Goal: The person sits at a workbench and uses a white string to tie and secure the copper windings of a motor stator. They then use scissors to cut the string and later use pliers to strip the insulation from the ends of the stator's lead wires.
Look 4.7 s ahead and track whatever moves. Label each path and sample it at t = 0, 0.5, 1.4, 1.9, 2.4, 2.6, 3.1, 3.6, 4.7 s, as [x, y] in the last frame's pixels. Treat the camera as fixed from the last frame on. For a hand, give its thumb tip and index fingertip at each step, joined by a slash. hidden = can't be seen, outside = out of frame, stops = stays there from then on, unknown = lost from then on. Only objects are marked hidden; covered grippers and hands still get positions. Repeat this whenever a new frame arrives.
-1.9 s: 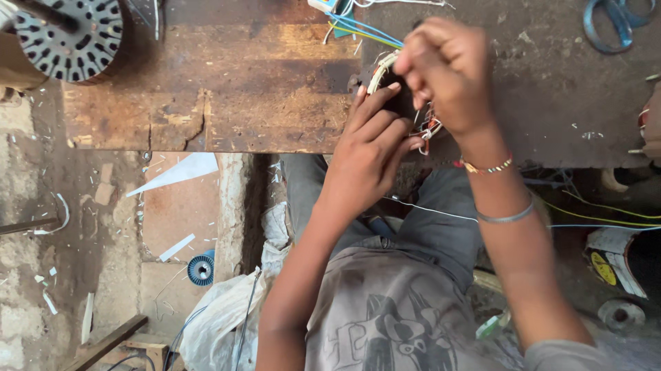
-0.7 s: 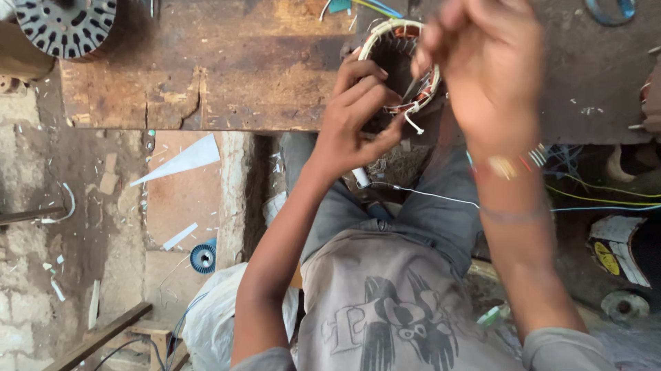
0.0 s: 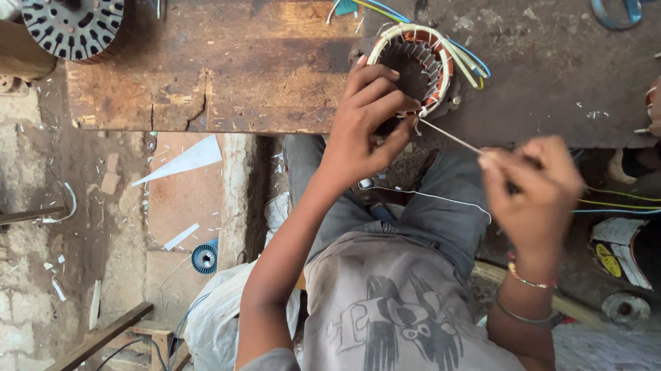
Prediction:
white tying string with wire needle: [450, 136] [451, 141] [417, 149] [412, 153] [419, 126] [421, 118] [440, 104] [420, 110] [432, 130]
left hand: [411, 124]/[413, 110] [409, 124]/[410, 108] [406, 126]/[421, 63] [405, 124]/[422, 65] [408, 116]/[419, 57] [407, 124]/[411, 61] [408, 125]/[402, 71] [408, 121]/[416, 99] [406, 129]/[412, 118]
right hand: [492, 163]/[492, 158] [516, 142]/[523, 150] [456, 129]/[454, 134] [455, 127]/[458, 135] [445, 112]/[447, 120] [432, 135]/[434, 127] [464, 96]/[467, 90] [457, 166]/[476, 160] [439, 156]/[437, 153]

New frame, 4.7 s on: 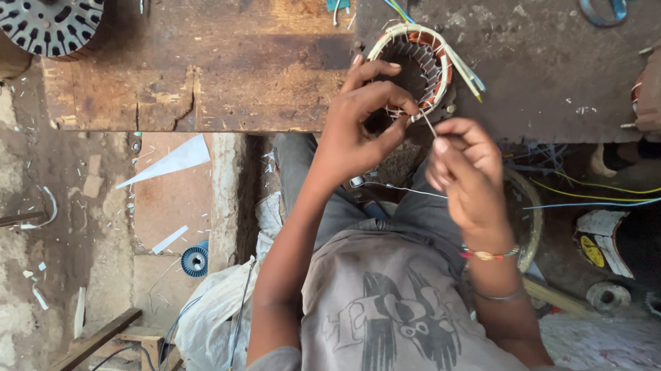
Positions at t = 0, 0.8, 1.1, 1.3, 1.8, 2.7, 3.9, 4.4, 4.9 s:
white tying string with wire needle: [429, 124] [430, 85] [426, 88] [426, 92] [423, 105] [461, 130] [429, 98] [431, 113] [420, 132]
left hand: [403, 123]/[409, 112] [393, 137]/[417, 101] [407, 122]/[417, 110] [414, 132]/[408, 120] [407, 115]/[410, 105] [404, 118]/[418, 112] [438, 108]/[434, 100] [411, 129]/[430, 86] [406, 98]/[415, 72]
right hand: [435, 150]/[433, 147] outside/[465, 19] outside/[432, 14] outside/[436, 17] outside/[426, 14] [520, 143]/[514, 146] [438, 113]/[442, 113] [438, 113]/[444, 113] [426, 153]/[422, 148]

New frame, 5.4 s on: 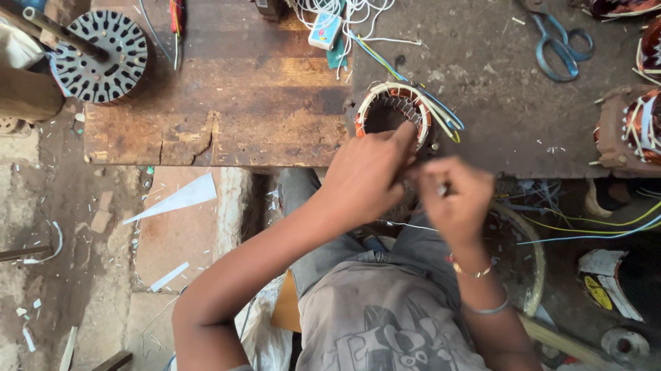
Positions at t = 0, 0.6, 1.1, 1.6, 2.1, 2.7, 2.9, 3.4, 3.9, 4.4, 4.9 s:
copper-wound motor stator laced with white string: [393, 115] [397, 118] [401, 108] [404, 116] [399, 111] [400, 105] [399, 104] [409, 114] stops
blue-handled scissors: [547, 29] [547, 29] [547, 29] [547, 29] [547, 29] [542, 81] [510, 143] [515, 168] [505, 117] [497, 106] [500, 135]
white tying string with wire needle: [416, 163] [427, 156] [413, 156] [410, 161] hidden hidden hidden [385, 161] stops
left hand: [398, 173]/[399, 149] [409, 181]/[421, 163] [402, 144]/[414, 129] [387, 146]/[400, 132] [421, 161]/[405, 126] [376, 157]/[387, 135] [387, 152]/[385, 140] [417, 65]/[405, 63] [413, 66]/[406, 61] [416, 64]/[408, 61] [410, 67]/[403, 62]
right hand: [412, 171]/[422, 172] [417, 150]/[425, 152] [418, 154]/[423, 154] [409, 174]/[416, 175] [518, 135]/[517, 140] [539, 122]/[562, 114] [545, 189]/[527, 189] [490, 211]/[497, 193] [505, 172]/[538, 136] [513, 164]/[533, 119] [489, 162]/[511, 136]

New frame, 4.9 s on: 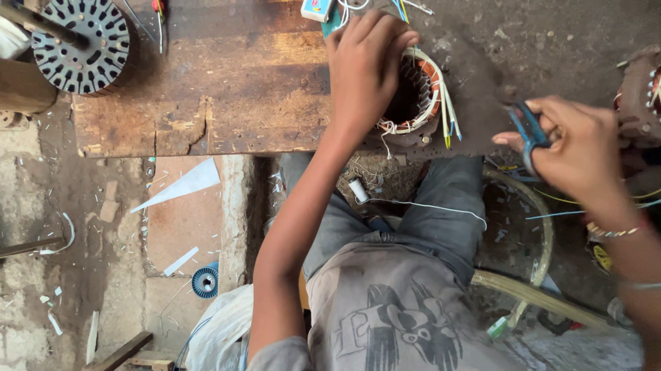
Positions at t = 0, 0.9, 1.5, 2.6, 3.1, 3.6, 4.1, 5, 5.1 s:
copper-wound motor stator laced with white string: [409, 93] [410, 120] stops
blue-handled scissors: [514, 111] [428, 218] [387, 178] [360, 180] [381, 211] [366, 194] [562, 62] outside outside
round slotted metal rotor with shaft: [81, 43] [81, 43] [81, 43] [81, 43] [81, 43] [81, 43] [81, 43] outside outside
white tying string with wire needle: [386, 145] [385, 149] [370, 139] [344, 145] [341, 134] hidden hidden hidden hidden
left hand: [412, 37]/[403, 32] [372, 144]/[373, 130] [350, 151]/[361, 135] [339, 155]/[338, 155] [340, 141]/[338, 125] [324, 159]/[332, 142] [135, 92]/[100, 88] outside outside/[6, 23]
right hand: [498, 138]/[521, 109] [461, 260]/[418, 220] [433, 218]/[393, 211] [380, 222]/[370, 207] [408, 266]/[389, 238] [381, 232]/[373, 220] [534, 135]/[562, 99] [536, 104]/[542, 91] [536, 102]/[541, 89]

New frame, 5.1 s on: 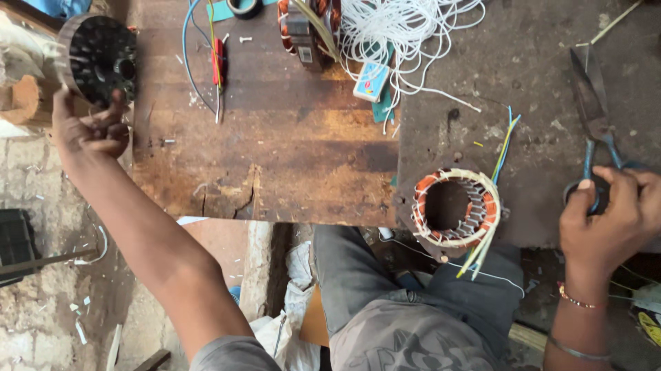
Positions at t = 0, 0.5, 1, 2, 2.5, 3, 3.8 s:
blue-handled scissors: [599, 128] [594, 115] [585, 41] [613, 132] [614, 136] [620, 148] [622, 160]
round slotted metal rotor with shaft: [98, 59] hidden hidden [208, 20] [221, 31] [240, 47] outside
left hand: [67, 78]/[89, 83] [129, 92]/[117, 88] [152, 143]/[136, 144] [164, 33]/[170, 60] outside [265, 97]/[225, 57] [266, 53]/[227, 12]
right hand: [590, 203]/[597, 191] [589, 183]/[594, 178] [581, 171]/[582, 169] [606, 204]/[610, 194] [601, 205]/[609, 197] [600, 211]/[607, 207] [601, 220]/[610, 218]

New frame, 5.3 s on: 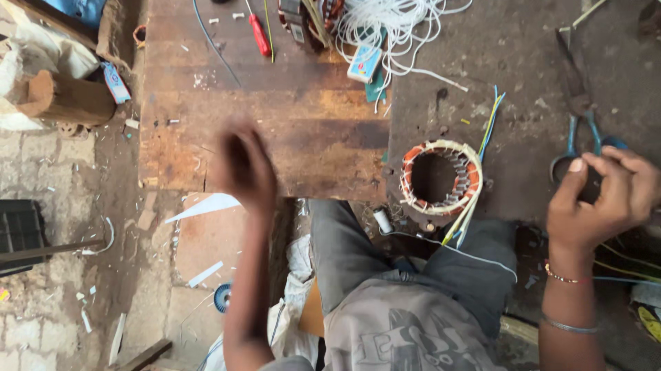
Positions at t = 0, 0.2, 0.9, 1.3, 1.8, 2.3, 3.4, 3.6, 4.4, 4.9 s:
copper-wound motor stator laced with white string: [440, 178] [440, 178] [436, 165] [233, 118] [168, 42] [162, 23] [166, 33] stops
white tying string with wire needle: hidden hidden [616, 220] [633, 201] [591, 146] [571, 135] [567, 140] [567, 142] [458, 235] [449, 237]
left hand: [243, 128]/[249, 131] [392, 275]/[389, 274] [444, 209]/[438, 189] [186, 106]/[218, 86] [105, 16]/[138, 10] [19, 28]/[49, 18] [46, 65]/[109, 55] [46, 113]/[106, 97] [432, 237]/[438, 224] [440, 253]/[434, 250]
right hand: [577, 175]/[582, 173] [460, 287]/[473, 262] [611, 267]/[573, 279] [620, 245]/[586, 254] [581, 188]/[556, 198] [561, 173]/[541, 182] [553, 179]/[541, 184] [556, 182]/[541, 184] [436, 253]/[440, 241] [467, 248]/[472, 241]

